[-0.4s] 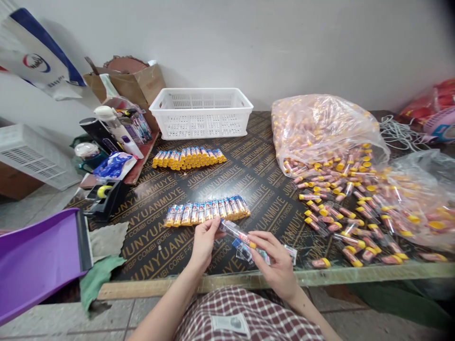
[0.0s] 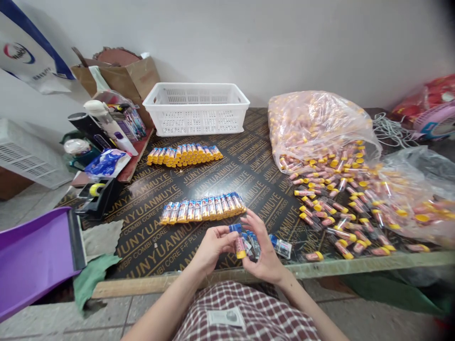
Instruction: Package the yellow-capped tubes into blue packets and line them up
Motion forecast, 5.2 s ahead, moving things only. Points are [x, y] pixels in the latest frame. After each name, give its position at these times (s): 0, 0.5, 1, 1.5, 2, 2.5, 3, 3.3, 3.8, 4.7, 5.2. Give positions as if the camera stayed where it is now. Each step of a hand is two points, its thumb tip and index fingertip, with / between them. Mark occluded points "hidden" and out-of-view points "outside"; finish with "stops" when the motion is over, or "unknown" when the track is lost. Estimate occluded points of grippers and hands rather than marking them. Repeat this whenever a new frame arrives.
yellow-capped pink tube: [239, 244] [241, 247] [196, 218] [185, 214] [175, 214] [175, 214] [175, 214] [175, 214] [175, 214] hidden hidden
blue and clear packet: [237, 238] [240, 241] [195, 211] [187, 208] [175, 210] [175, 210] [175, 210] [175, 210] [175, 210] hidden hidden
yellow-capped pink tube: [313, 256] [313, 256] [313, 256] [307, 242] [303, 233] [248, 231] [232, 232] [238, 245] [239, 245] [167, 213] [154, 214]
blue and clear packet: hidden hidden [240, 244] [240, 244] [239, 241] [221, 225] [224, 225] [235, 238] [238, 239] [170, 208] [156, 210]
yellow-capped pink tube: [304, 193] [304, 193] [304, 193] [304, 193] [304, 193] [304, 193] [304, 193] [304, 193] [304, 193] [300, 197] [293, 204]
left hand: [240, 233]/[242, 233] [244, 239]/[243, 237] [203, 210]/[196, 213] [197, 209]/[195, 211] [231, 235]/[228, 238] [221, 221]/[220, 224] [219, 218]/[224, 220] [239, 236]/[242, 235] [243, 241]/[245, 240] [173, 204]/[169, 212] [234, 237]/[227, 235]
right hand: [246, 253]/[247, 218] [248, 261]/[246, 222] [258, 242]/[269, 209] [302, 246]/[297, 235] [305, 235]/[306, 237] [257, 243]/[254, 234] [246, 248]/[237, 236] [246, 255]/[243, 221] [247, 260]/[243, 221] [292, 197]/[293, 195] [286, 204]/[288, 200]

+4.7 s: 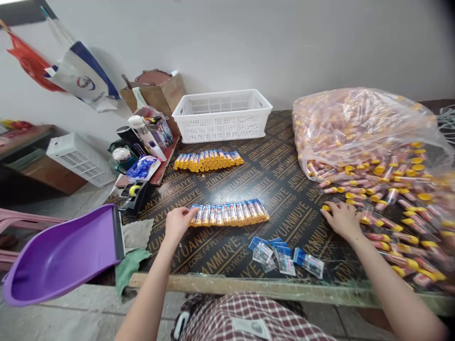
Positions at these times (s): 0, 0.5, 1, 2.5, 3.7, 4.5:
yellow-capped pink tube: [191, 215] [180, 215] stops
blue and clear packet: [193, 210] [182, 212] stops
yellow-capped pink tube: [333, 208] [325, 216] [291, 231] [277, 241] [261, 253] [265, 255]
blue and clear packet: [260, 249] [261, 249] [254, 240] [253, 237] [256, 244] [262, 249]
left hand: [196, 207]/[192, 215] [256, 246]/[248, 243] [245, 240]/[242, 242] [247, 231]/[243, 228] [257, 235]/[258, 239] [269, 245]/[267, 252]
right hand: [323, 207]/[324, 205] [316, 215]/[318, 210] [292, 234]/[291, 224] [285, 256]/[282, 243] [272, 264]/[269, 234] [272, 272]/[266, 232]

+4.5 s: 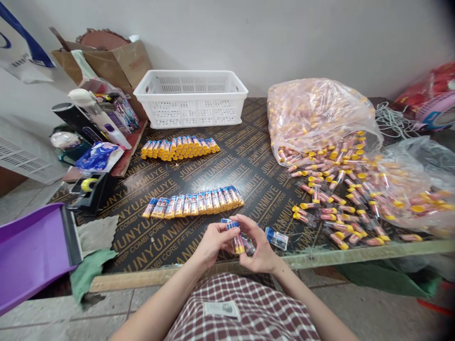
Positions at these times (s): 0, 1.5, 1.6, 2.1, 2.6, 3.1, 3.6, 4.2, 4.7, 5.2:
yellow-capped pink tube: [237, 239] [254, 191] [254, 191] [254, 191] [254, 191] [254, 191] [250, 194] stops
blue and clear packet: [235, 233] [252, 188] [252, 188] [252, 188] [252, 188] [252, 188] [248, 191] stops
yellow-capped pink tube: [301, 211] [295, 211] [292, 207] [238, 227] [235, 241] [234, 241] [234, 192] [238, 194] stops
blue and clear packet: hidden [227, 224] [223, 224] [221, 222] [231, 233] [231, 234] [231, 187] [236, 190] [239, 192] [239, 192]
yellow-capped pink tube: [304, 219] [298, 228] [291, 235] stops
yellow-capped pink tube: hidden hidden hidden [310, 206] [310, 206] [310, 206] [310, 206] [310, 206] [306, 205] [278, 209]
left hand: [241, 229]/[240, 235] [222, 219]/[219, 223] [218, 216]/[216, 224] [214, 214]/[214, 222] [235, 230]/[238, 232] [237, 232]/[239, 235] [240, 188]/[235, 182] [250, 186]/[242, 183] [225, 227]/[221, 221] [223, 225]/[221, 229]
right hand: [244, 252]/[238, 217] [295, 210]/[289, 206] [289, 207]/[284, 203] [247, 236]/[240, 227] [244, 249]/[238, 217] [240, 256]/[235, 218] [253, 192]/[251, 182] [255, 189]/[250, 180] [304, 208]/[296, 201] [275, 210]/[272, 204]

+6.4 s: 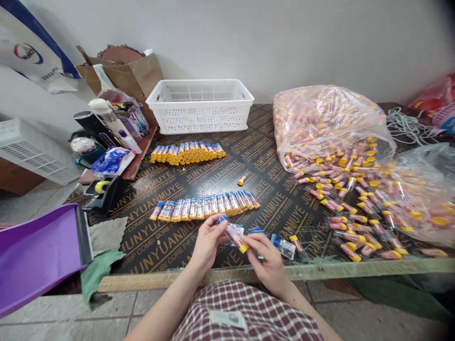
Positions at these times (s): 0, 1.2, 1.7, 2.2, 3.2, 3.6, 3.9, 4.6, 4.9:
yellow-capped pink tube: [237, 239] [255, 212] [255, 199] stops
blue and clear packet: [228, 228] [253, 207] [253, 195] stops
yellow-capped pink tube: [242, 180] [242, 180] [242, 180] [233, 171] [230, 231] [232, 245] [234, 246] [167, 210] [164, 211]
blue and clear packet: hidden [236, 233] [233, 230] [231, 228] [219, 222] [230, 235] [232, 237] [171, 204] [165, 206]
left hand: [229, 222]/[226, 217] [237, 231]/[232, 232] [222, 230]/[224, 234] [232, 232]/[231, 236] [220, 216]/[218, 217] [236, 236]/[236, 235] [239, 239]/[239, 237] [186, 207]/[180, 210] [172, 205]/[168, 211]
right hand: [251, 250]/[241, 237] [258, 222]/[255, 194] [257, 208]/[247, 183] [235, 173]/[234, 170] [237, 241]/[233, 231] [241, 253]/[236, 218] [241, 256]/[235, 221] [259, 230]/[271, 200] [281, 220]/[282, 205]

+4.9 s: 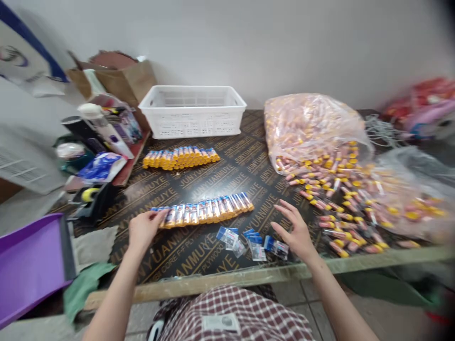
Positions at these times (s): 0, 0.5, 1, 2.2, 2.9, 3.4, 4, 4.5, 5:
yellow-capped pink tube: [326, 219] [324, 221] [297, 225] [242, 237] [230, 243] [231, 248] [239, 252] [246, 220] [246, 201]
blue and clear packet: [226, 236] [226, 234] [225, 236] [219, 230] [221, 234] [225, 236] [235, 243] [245, 215] [244, 198]
left hand: [167, 210]/[162, 217] [227, 237]/[219, 234] [219, 243]/[216, 234] [213, 222]/[214, 228] [212, 222]/[212, 230] [230, 234]/[230, 232] [243, 251]/[243, 248] [231, 239]/[226, 236] [218, 236]/[215, 241]
right hand: [275, 221]/[275, 207] [320, 226]/[320, 215] [297, 236]/[291, 224] [250, 248]/[245, 239] [243, 256]/[234, 246] [243, 255]/[238, 233] [244, 264]/[241, 227] [250, 230]/[247, 201] [246, 211]/[239, 186]

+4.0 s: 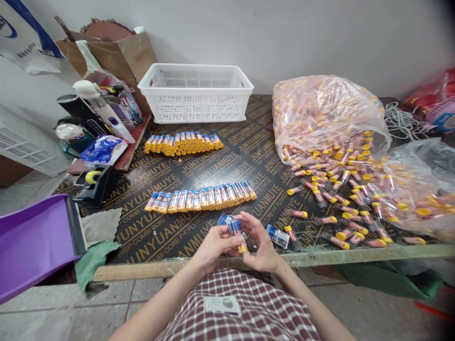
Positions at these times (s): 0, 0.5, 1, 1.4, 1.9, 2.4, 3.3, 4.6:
yellow-capped pink tube: [240, 239] [248, 209] [249, 190] stops
blue and clear packet: [236, 230] [247, 204] [246, 186] stops
yellow-capped pink tube: [299, 214] [299, 214] [299, 214] [301, 214] [255, 220] [235, 228] [236, 238] hidden
blue and clear packet: hidden [230, 223] [226, 223] [226, 223] [220, 216] [224, 220] [234, 231] hidden
left hand: [244, 238]/[244, 235] [232, 226]/[227, 223] [219, 223]/[216, 228] [223, 228]/[219, 225] [219, 210]/[218, 214] [217, 210]/[220, 216] [240, 231]/[240, 234] [221, 225]/[217, 226]
right hand: [244, 251]/[243, 215] [251, 218]/[250, 190] [248, 200]/[242, 174] [298, 217]/[298, 215] [257, 226]/[256, 217] [244, 239]/[237, 224] [244, 253]/[239, 215] [288, 192]/[282, 183]

